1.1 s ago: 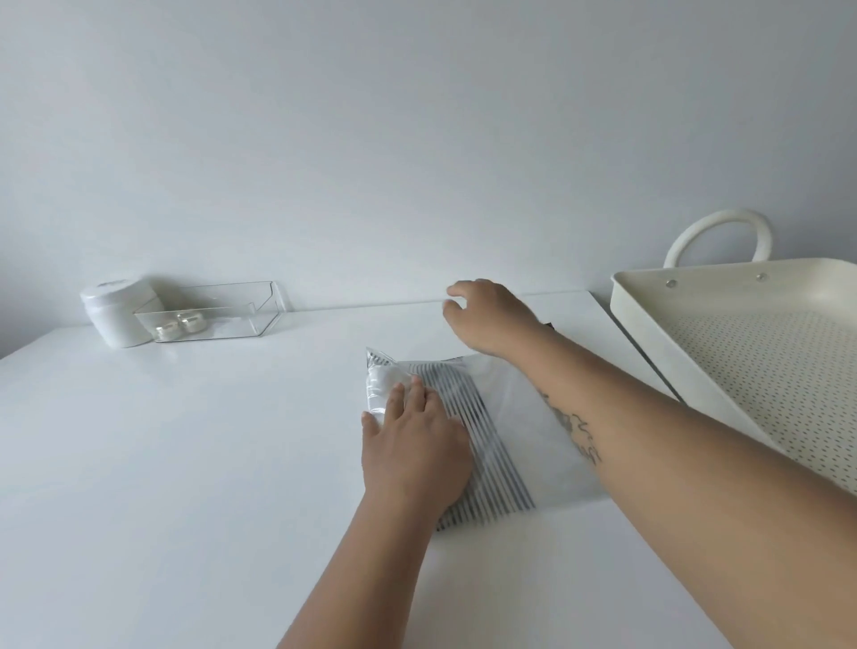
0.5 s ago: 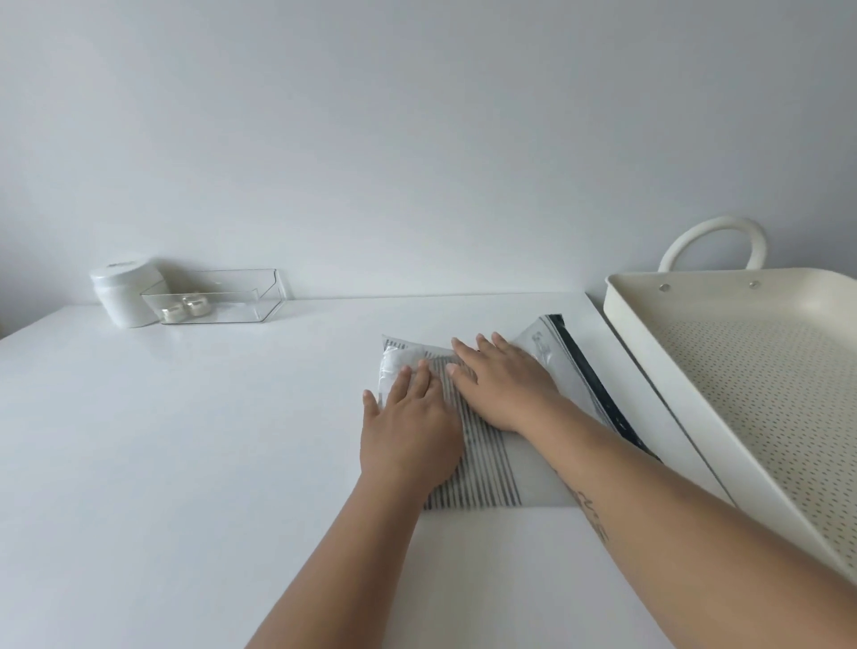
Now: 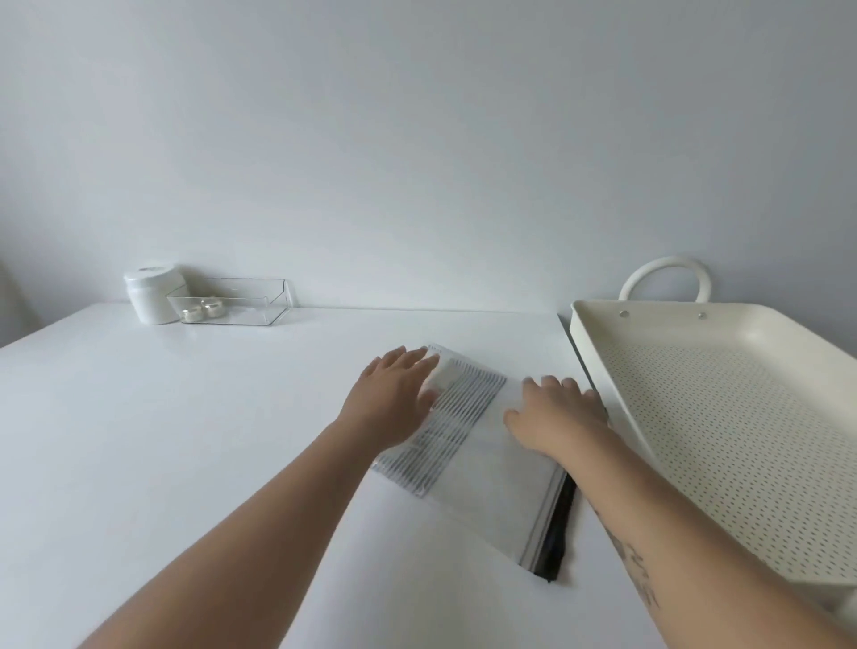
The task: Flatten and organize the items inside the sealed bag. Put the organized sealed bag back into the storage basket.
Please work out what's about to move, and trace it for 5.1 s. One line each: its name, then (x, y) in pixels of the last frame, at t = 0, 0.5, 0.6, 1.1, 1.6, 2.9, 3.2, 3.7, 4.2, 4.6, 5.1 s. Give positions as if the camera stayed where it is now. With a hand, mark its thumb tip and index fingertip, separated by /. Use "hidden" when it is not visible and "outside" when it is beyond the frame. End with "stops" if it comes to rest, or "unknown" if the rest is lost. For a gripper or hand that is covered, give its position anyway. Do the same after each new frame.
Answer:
clear zip bag with black stripes: (479, 452) (473, 445) (473, 447) (438, 463) (451, 452) (488, 392) (609, 329) outside (812, 282) (783, 383) (747, 429)
left hand: (434, 385)/(435, 350) (414, 433)/(415, 388) (411, 436)/(415, 391) (419, 398)/(415, 370) (445, 462)/(443, 419) (422, 313)/(421, 326) (498, 115)/(497, 130) (809, 115)/(800, 133) (759, 208)/(755, 220) (756, 417)/(747, 423) (719, 447)/(685, 389)
right hand: (513, 401)/(529, 383) (449, 433)/(460, 391) (459, 433)/(479, 391) (498, 422)/(498, 407) (459, 471)/(470, 425) (554, 320)/(545, 332) (678, 111)/(675, 127) outside outside (854, 419)/(838, 420) (772, 444)/(749, 391)

